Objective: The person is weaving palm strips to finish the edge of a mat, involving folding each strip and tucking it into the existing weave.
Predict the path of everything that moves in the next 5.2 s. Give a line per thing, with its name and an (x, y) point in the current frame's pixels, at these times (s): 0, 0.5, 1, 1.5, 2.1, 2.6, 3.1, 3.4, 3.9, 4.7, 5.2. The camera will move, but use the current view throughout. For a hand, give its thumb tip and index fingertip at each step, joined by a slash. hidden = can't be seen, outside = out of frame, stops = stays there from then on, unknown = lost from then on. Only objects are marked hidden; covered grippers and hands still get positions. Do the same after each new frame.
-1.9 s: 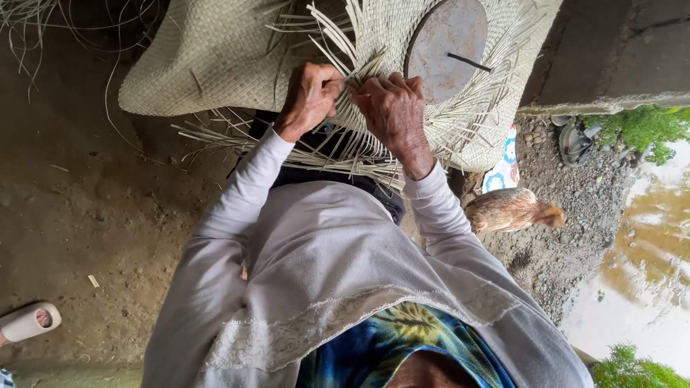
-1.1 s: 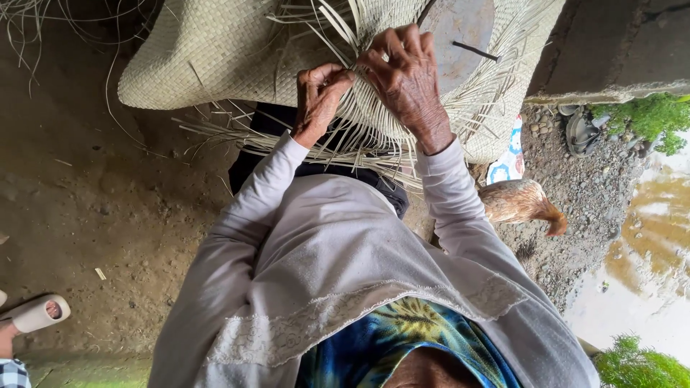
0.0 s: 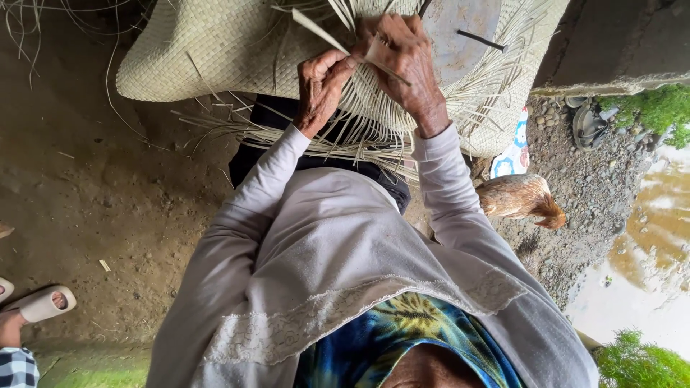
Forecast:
left hand: (354, 59)/(354, 66) (355, 55)/(351, 58) (356, 54)/(354, 64) (351, 55)/(348, 62) (354, 55)/(351, 55) (343, 50)/(335, 66) (348, 54)/(346, 59) (352, 54)/(346, 68) (348, 58)/(349, 64) stops
right hand: (361, 44)/(357, 38) (348, 38)/(359, 33) (357, 47)/(362, 47) (373, 52)/(368, 60) (355, 52)/(354, 44) (347, 90)/(365, 72) (359, 63)/(372, 72) (379, 26)/(385, 27) (347, 46)/(357, 42) (350, 42)/(355, 34) (367, 39)/(380, 37)

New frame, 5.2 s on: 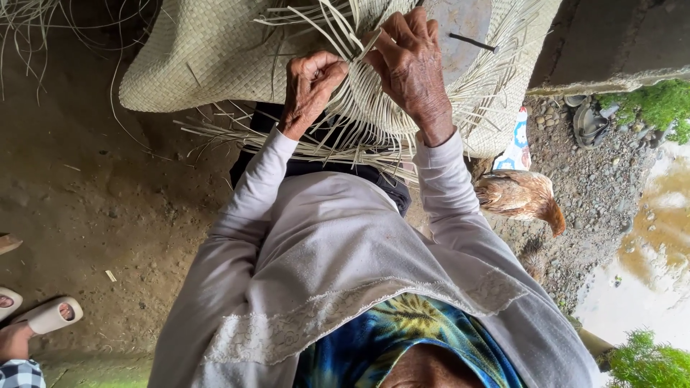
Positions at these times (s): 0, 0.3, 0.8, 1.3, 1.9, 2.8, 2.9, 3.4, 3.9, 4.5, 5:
loose palm strips of the woven mat: (347, 41) (344, 42) (342, 40) (339, 34) (342, 32) (342, 28) (340, 22) (345, 26) (334, 27) (345, 30) (351, 41)
left hand: (347, 66)/(345, 71) (343, 65)/(343, 72) (343, 66)/(347, 73) (345, 64)/(343, 76) (350, 65)/(352, 66) (354, 57)/(357, 57) (354, 58)/(356, 57) (345, 57)/(350, 62) (354, 60)/(347, 51) (357, 59)/(351, 49) (350, 52)/(346, 58)
right hand: (359, 44)/(372, 42) (364, 39)/(367, 44) (355, 38)/(361, 35) (352, 50)/(360, 44) (356, 61)/(352, 62) (351, 49)/(355, 50) (350, 39)/(355, 40) (359, 54)/(363, 52) (357, 55)/(354, 44) (365, 64)/(365, 61) (341, 91)/(355, 78)

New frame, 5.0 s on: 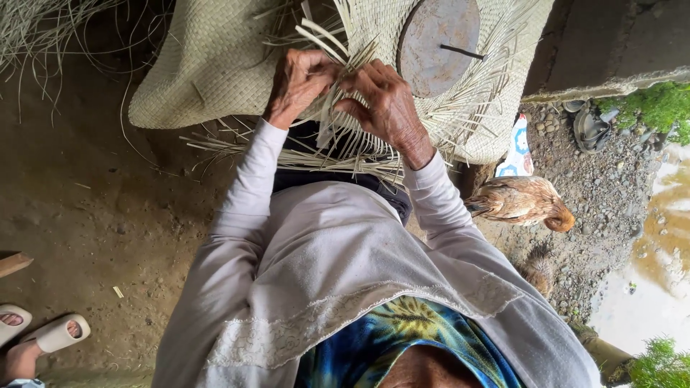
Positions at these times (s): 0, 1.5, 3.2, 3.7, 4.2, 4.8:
loose palm strips of the woven mat: (343, 56) (328, 37) (335, 37) (327, 39) (341, 37) (342, 44)
right hand: (334, 103)/(347, 90) (342, 57)/(341, 53) (353, 60)/(358, 60) (352, 57)/(345, 46) (341, 76)/(337, 79) (334, 77)/(360, 82)

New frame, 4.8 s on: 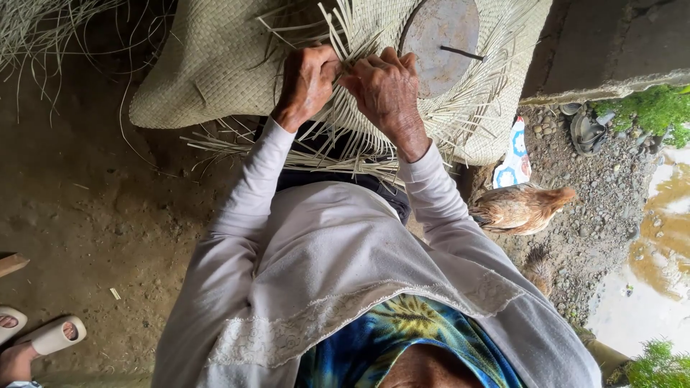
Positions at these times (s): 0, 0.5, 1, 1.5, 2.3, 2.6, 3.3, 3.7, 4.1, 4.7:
loose palm strips of the woven mat: (345, 45) (344, 40) (336, 40) (339, 36) (341, 30) (336, 24) (325, 38) (344, 33) (346, 39) (345, 39)
left hand: (340, 56)/(334, 73) (341, 59)/(340, 74) (336, 64)/(337, 73) (348, 63)/(346, 66) (347, 60)/(347, 62) (347, 58)/(340, 71) (350, 60)/(346, 56) (340, 81)/(344, 51) (351, 57)/(339, 62) (339, 54)/(341, 57)
right hand: (337, 78)/(363, 84) (360, 43)/(372, 41) (336, 47)/(344, 39) (347, 59)/(345, 60) (357, 35)/(360, 47) (347, 35)/(353, 32) (349, 53)/(347, 42) (341, 67)/(362, 61) (335, 80)/(344, 62) (351, 60)/(364, 66)

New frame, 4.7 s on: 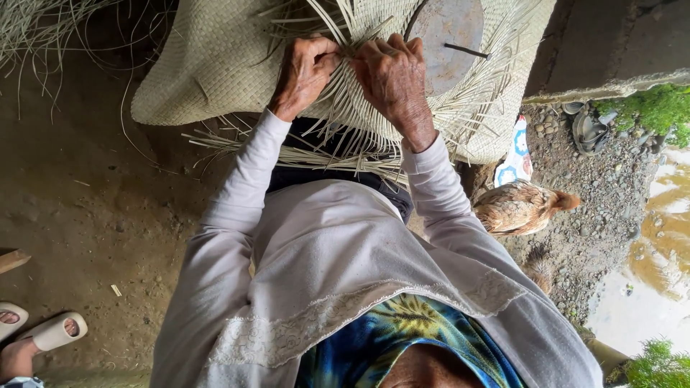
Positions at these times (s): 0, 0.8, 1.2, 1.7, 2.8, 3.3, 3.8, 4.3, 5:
loose palm strips of the woven mat: (347, 37) (339, 25) (344, 26) (347, 24) (339, 22) (327, 33) (350, 32) (350, 28) (343, 19)
left hand: (341, 52)/(343, 55) (338, 53)/(342, 67) (350, 53)/(348, 57) (349, 49)/(343, 62) (350, 45)/(349, 50) (354, 51)/(351, 42) (351, 45)/(341, 53) stops
right hand: (353, 58)/(366, 65) (347, 38)/(350, 36) (356, 49)/(353, 51) (359, 28)/(356, 23) (363, 55)/(359, 54) (359, 38)/(356, 38) (344, 76)/(348, 63) (352, 56)/(365, 63) (347, 37)/(350, 30)

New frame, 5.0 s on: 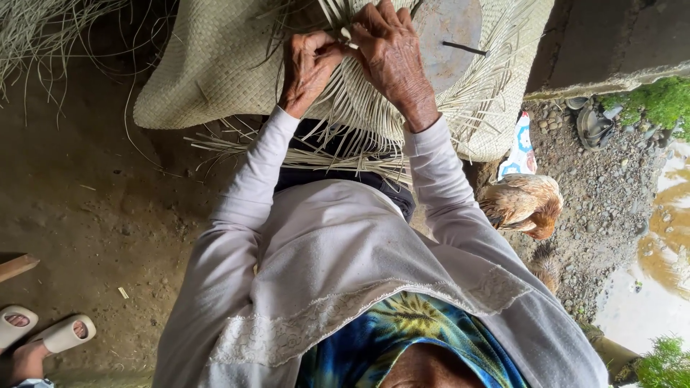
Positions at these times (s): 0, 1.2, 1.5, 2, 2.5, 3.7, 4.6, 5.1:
left hand: (344, 47)/(336, 57) (352, 42)/(344, 55) (352, 44)/(347, 54) (347, 44)/(343, 54) (347, 42)/(343, 39) (324, 31)/(321, 49) (341, 43)/(336, 56) (341, 39)/(333, 58)
right hand: (342, 37)/(345, 30) (347, 41)/(346, 43) (352, 35)/(346, 39) (351, 21)/(356, 14) (358, 42)/(356, 36) (336, 68)/(350, 62) (361, 24)/(366, 21) (348, 25)/(352, 32)

